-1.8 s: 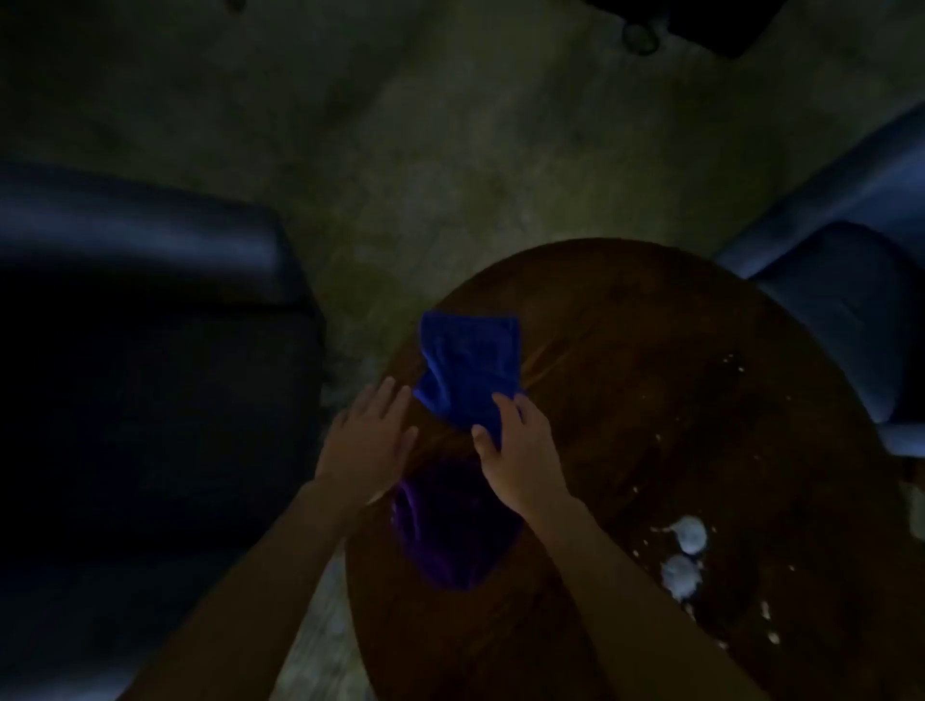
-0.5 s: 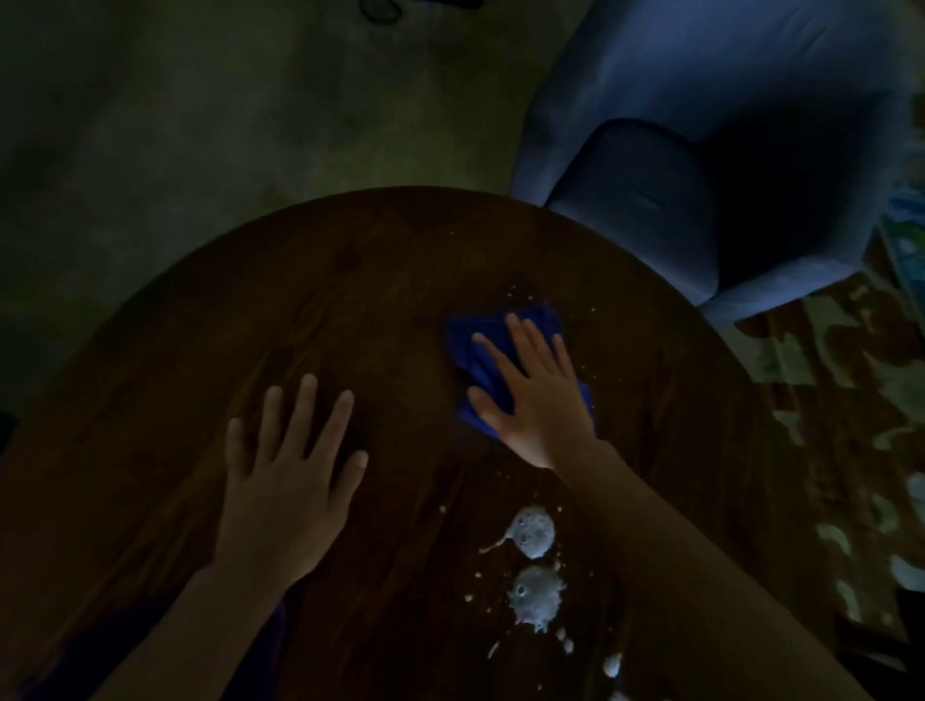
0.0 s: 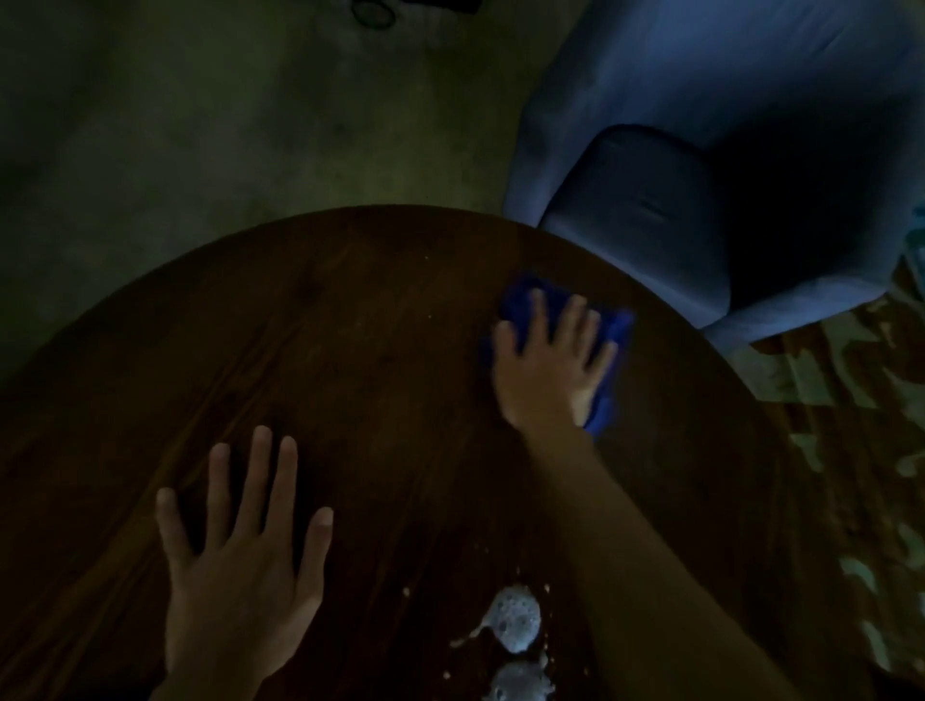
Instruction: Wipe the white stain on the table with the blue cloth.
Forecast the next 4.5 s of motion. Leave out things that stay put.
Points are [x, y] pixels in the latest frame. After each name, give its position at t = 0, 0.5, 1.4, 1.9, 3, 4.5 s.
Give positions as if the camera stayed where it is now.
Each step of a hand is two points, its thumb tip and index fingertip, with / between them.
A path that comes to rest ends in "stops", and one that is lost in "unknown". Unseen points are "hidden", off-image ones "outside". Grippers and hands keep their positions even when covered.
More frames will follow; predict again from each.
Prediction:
blue cloth: [559, 347] [488, 260] [737, 643] outside [555, 590] [619, 485]
left hand: [326, 492]/[293, 443] [322, 491]/[279, 463] [319, 491]/[256, 436] [357, 663]/[294, 573] [354, 680]/[298, 573] [315, 672]/[271, 583]
right hand: [509, 323]/[544, 292] [439, 264]/[454, 224] [694, 663]/[691, 583] outside [534, 665]/[495, 589] [572, 503]/[575, 437]

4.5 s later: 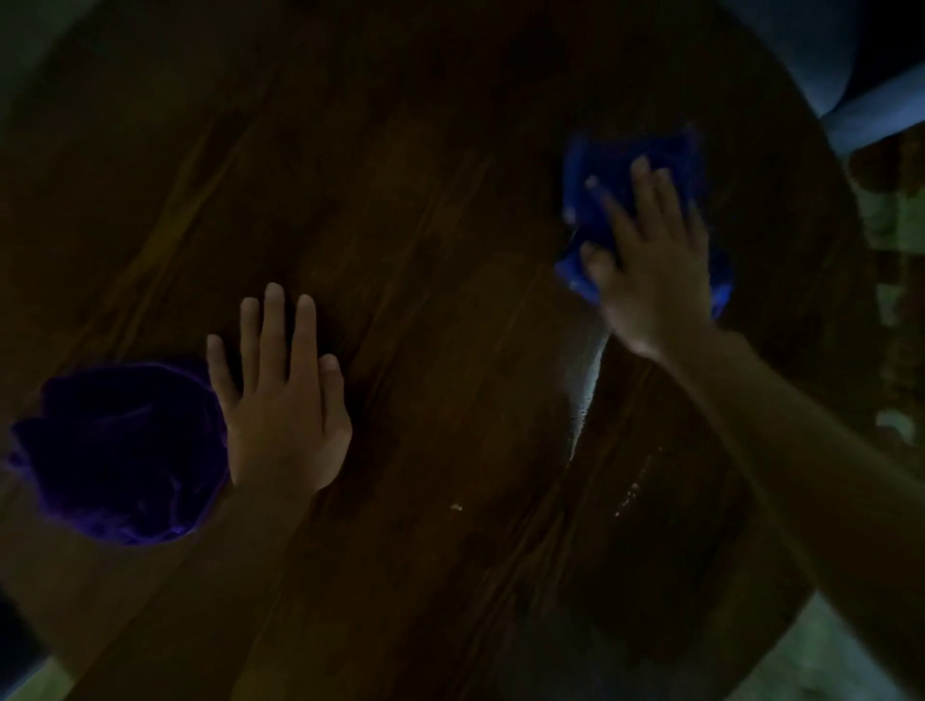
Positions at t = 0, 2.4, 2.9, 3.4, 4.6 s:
blue cloth: [639, 220] hidden hidden [723, 340] [692, 243]

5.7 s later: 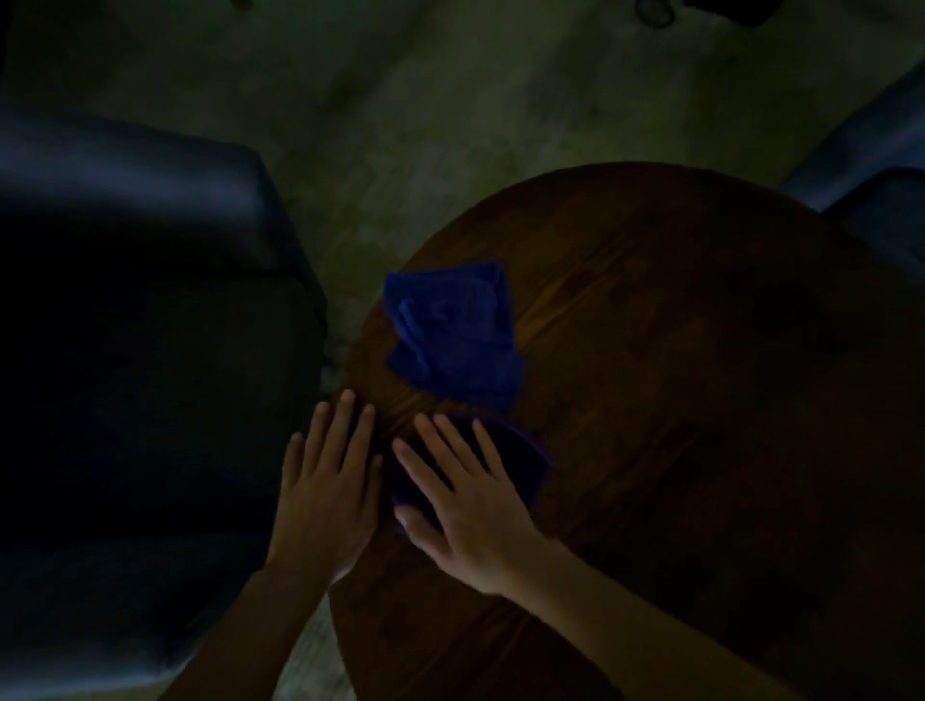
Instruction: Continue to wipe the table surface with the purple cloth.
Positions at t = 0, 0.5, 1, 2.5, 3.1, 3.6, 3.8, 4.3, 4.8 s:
purple cloth: [465, 474] [700, 324] [787, 384] outside outside outside [756, 697] [808, 499] [878, 414]
left hand: [381, 447]/[362, 416] [524, 499]/[497, 447] [644, 495]/[610, 431] [669, 486]/[645, 424] [669, 485]/[649, 424] [678, 488]/[640, 423] [697, 491]/[641, 424] unknown
right hand: [400, 505]/[399, 440] [664, 292]/[674, 261] [766, 392]/[750, 351] outside [785, 699]/[810, 640] outside outside [775, 533]/[769, 470] [839, 365]/[865, 342]

